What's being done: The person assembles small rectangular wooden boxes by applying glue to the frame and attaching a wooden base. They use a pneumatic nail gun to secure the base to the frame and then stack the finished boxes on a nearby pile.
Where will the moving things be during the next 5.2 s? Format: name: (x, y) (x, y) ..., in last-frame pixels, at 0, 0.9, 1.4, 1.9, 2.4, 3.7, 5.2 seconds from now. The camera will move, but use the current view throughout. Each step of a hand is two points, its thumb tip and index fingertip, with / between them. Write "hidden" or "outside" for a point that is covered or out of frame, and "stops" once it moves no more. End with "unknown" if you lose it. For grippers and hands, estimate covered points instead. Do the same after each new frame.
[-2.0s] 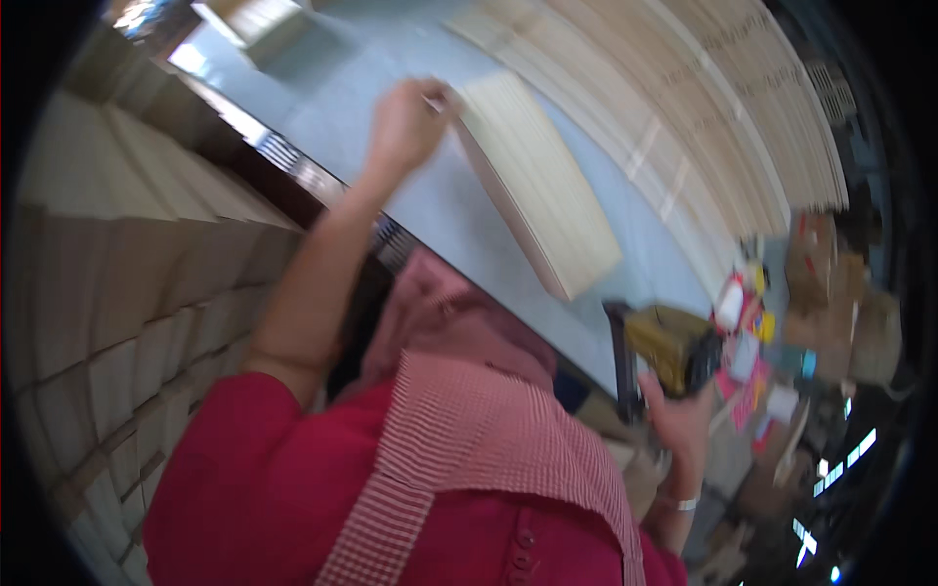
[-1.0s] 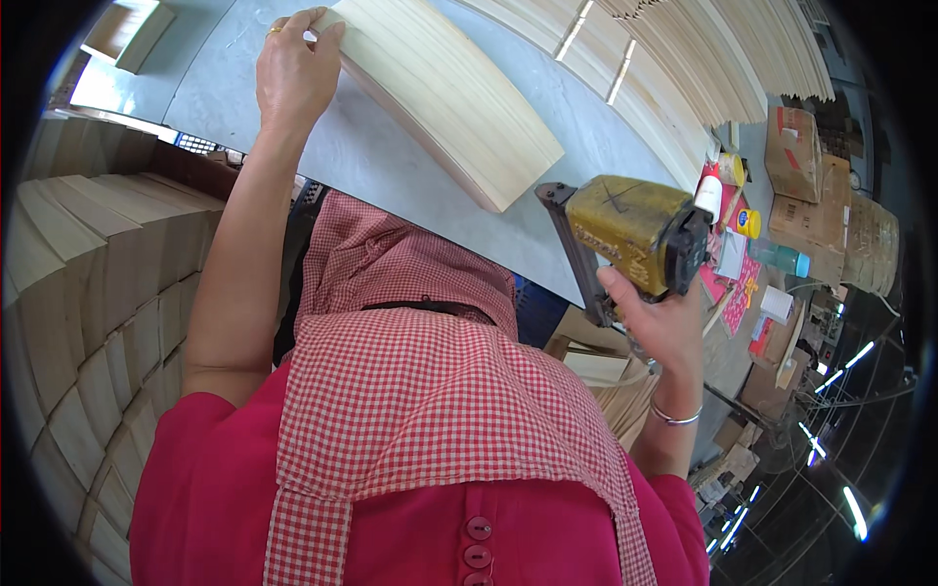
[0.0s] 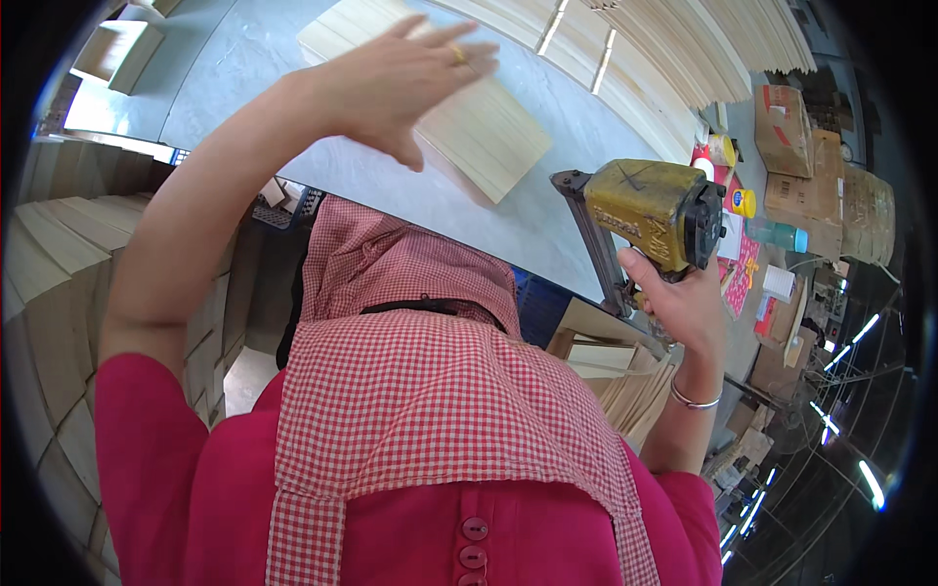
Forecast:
rectangular wooden box: (432, 100) (470, 132) (480, 126) (507, 128) (504, 128) (499, 124) (315, 81)
yellow pneumatic nail gun: (642, 217) (663, 215) (664, 209) (637, 212) (637, 221) (566, 203) (685, 271)
left hand: (429, 117)/(481, 54) (528, 158)/(526, 98) (461, 154)/(476, 67) (475, 162)/(486, 84) (466, 171)/(494, 72) (436, 190)/(417, 78) (263, 196)/(321, 212)
right hand: (622, 255)/(638, 224) (645, 239)/(656, 235) (645, 238)/(658, 229) (613, 241)/(627, 236) (607, 238)/(617, 252) (519, 250)/(548, 222) (672, 291)/(698, 279)

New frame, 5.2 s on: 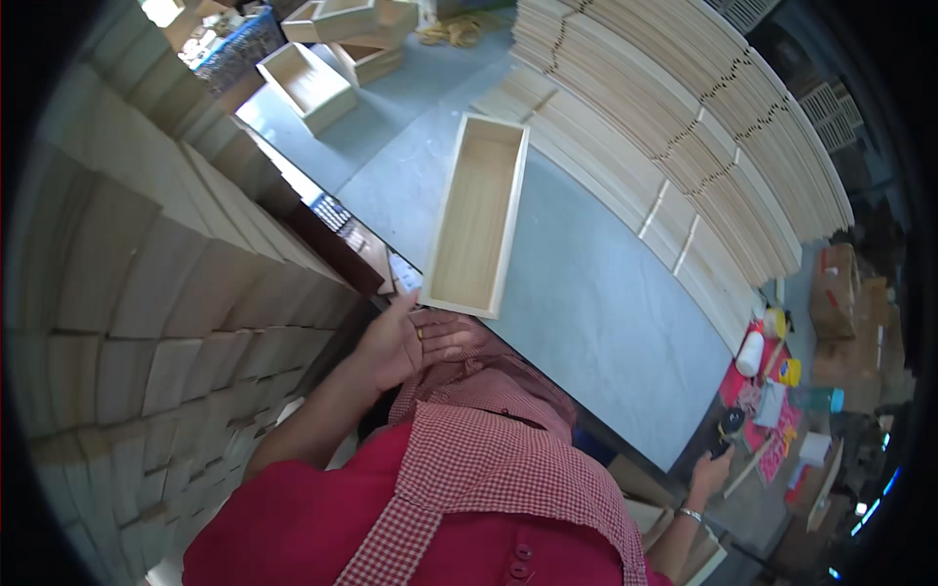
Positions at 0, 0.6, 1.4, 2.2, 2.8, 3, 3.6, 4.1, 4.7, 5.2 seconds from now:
grooved wooden strip that folds into a frame: (623, 202) (623, 202) (623, 202) (623, 202) (623, 202) (623, 202) (635, 236) (635, 263) (594, 309) (593, 307)
left hand: (410, 286)/(450, 318) (469, 310)/(475, 285) unknown
right hand: (708, 453)/(734, 443) (630, 369)/(649, 355) (616, 366)/(628, 354) (618, 372)/(629, 362) (683, 316)/(704, 296) (694, 316)/(711, 293) (708, 350)/(718, 349) (667, 337)/(670, 329) (573, 338)/(594, 334) (576, 334)/(597, 333)

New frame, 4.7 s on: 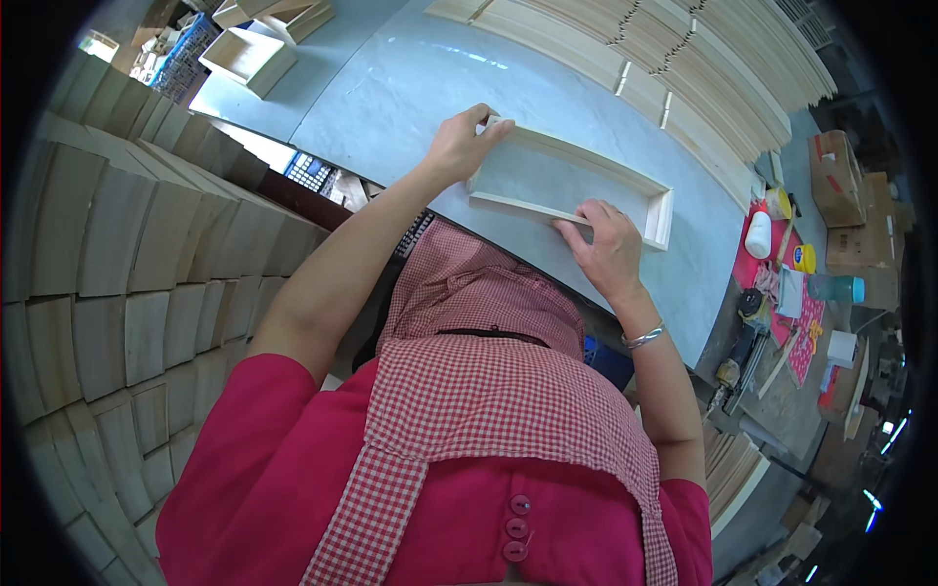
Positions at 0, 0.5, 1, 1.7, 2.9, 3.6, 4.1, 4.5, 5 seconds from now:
yellow pneumatic nail gun: (744, 330) (744, 330) (744, 330) (744, 330) (772, 320) (654, 308) stops
grooved wooden strip that folds into a frame: (569, 183) (565, 178) (566, 176) (562, 174) (621, 150) (645, 160) stops
left hand: (510, 124)/(493, 126) (496, 157)/(499, 116) (472, 202)/(511, 139) (483, 206)/(513, 146) (560, 192)/(546, 126) (572, 209)/(573, 128) stops
right hand: (558, 225)/(580, 217) (560, 221)/(582, 215) (480, 197)/(518, 194) (488, 204)/(479, 191) (750, 336)/(766, 335) (583, 339)/(617, 303) stops

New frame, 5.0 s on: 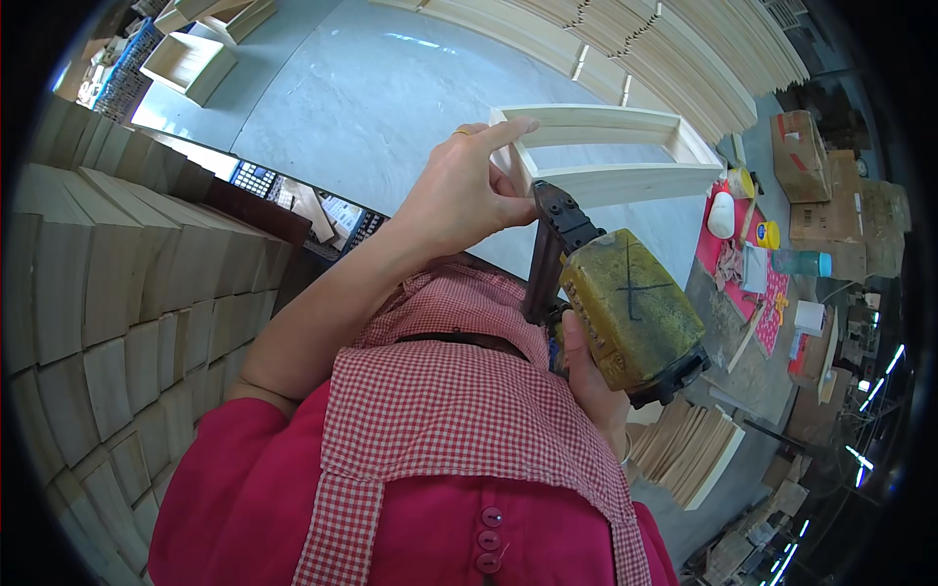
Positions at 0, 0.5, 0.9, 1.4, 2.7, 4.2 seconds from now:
yellow pneumatic nail gun: (617, 302) (618, 302) (610, 296) (607, 295) (713, 310) (719, 306)
grooved wooden strip that folds into a frame: (607, 154) (601, 152) (590, 128) (589, 129) (545, 168) (545, 168)
white glue bottle with red nozzle: (721, 214) (721, 214) (721, 214) (721, 214) (721, 214) (550, 173)
left hand: (526, 211)/(528, 128) (524, 204)/(519, 129) (534, 166)/(496, 118) (529, 171)/(493, 117) (440, 119)/(422, 133) (527, 267)/(546, 232)
right hand: (551, 334)/(583, 300) (552, 329)/(586, 296) (550, 333)/(563, 316) (549, 330)/(562, 314) (717, 300)/(733, 299) (555, 180)/(585, 148)

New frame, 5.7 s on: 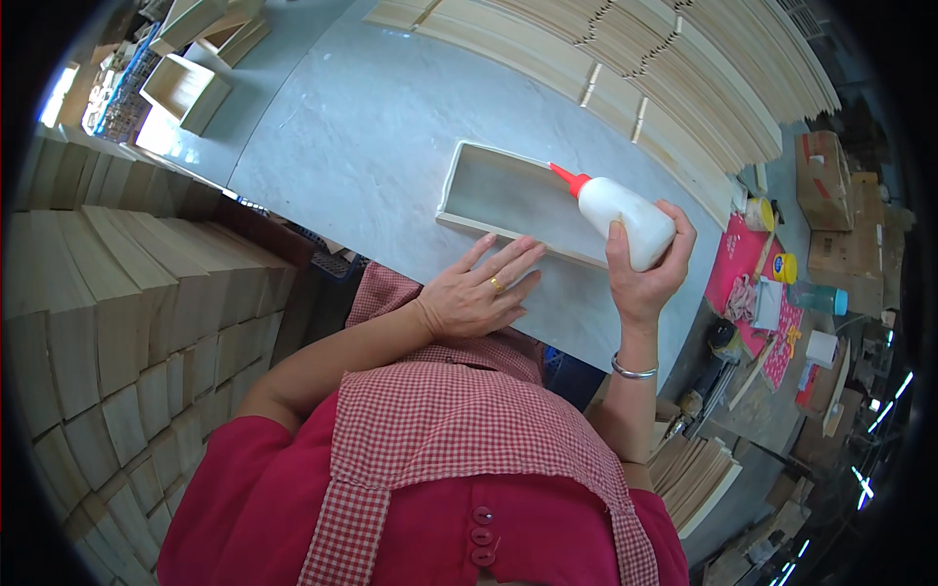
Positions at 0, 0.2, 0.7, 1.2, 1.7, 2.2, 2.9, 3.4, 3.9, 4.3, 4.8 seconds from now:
white glue bottle with red nozzle: (623, 220) (651, 237) (695, 275) (695, 304) (661, 336) (525, 268) (633, 323) (678, 351) (752, 272) (735, 246) (735, 246)
left hand: (516, 312)/(534, 278) (515, 312)/(533, 278) (508, 309)/(528, 275) (512, 307)/(528, 272) (514, 309)/(533, 278) (512, 311)/(526, 288) (511, 312)/(535, 279) (507, 311)/(527, 278) (509, 299)/(541, 273) (520, 242)/(573, 217) (483, 249)/(550, 202)
right hand: (612, 225)/(662, 203) (639, 243)/(687, 227) (684, 274)/(727, 270) (685, 302)/(728, 299) (651, 340)/(693, 330) (513, 279)/(570, 245) (625, 327)/(672, 317) (674, 350)/(708, 352) (739, 272)/(756, 290) (752, 298)/(756, 303) (607, 410)/(604, 435)

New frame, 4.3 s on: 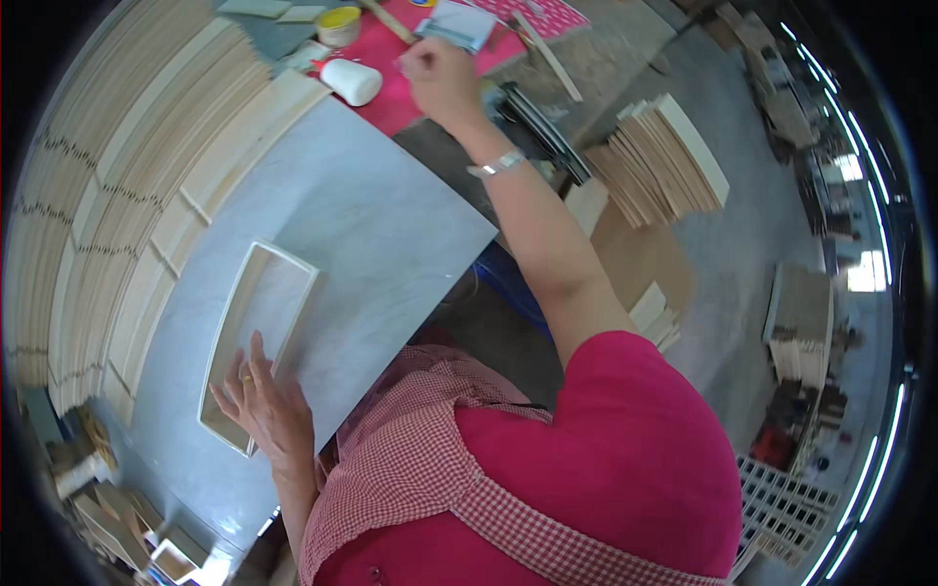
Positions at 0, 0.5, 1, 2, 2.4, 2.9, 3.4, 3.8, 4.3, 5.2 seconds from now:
flat wooden base panel: hidden (572, 212) (600, 215) (232, 389) (239, 371) (239, 394) (245, 388) (246, 390) (256, 363) (257, 359)
left hand: (280, 383)/(253, 339) (282, 419)/(233, 374) (277, 418)/(220, 392) (267, 465)/(247, 466) (265, 457)/(245, 456) (258, 458)/(242, 458) (254, 461)/(244, 461) (254, 463)/(247, 461) (251, 465)/(244, 464) (260, 473)/(252, 472)
right hand: (409, 64)/(419, 57) (539, 238)/(570, 242) (576, 252)/(621, 241) (299, 323)/(204, 323) (296, 302)/(207, 301) (303, 329)/(215, 325) (307, 325)/(232, 316) (310, 322)/(236, 319) (340, 284)/(323, 267) (337, 294)/(343, 288)

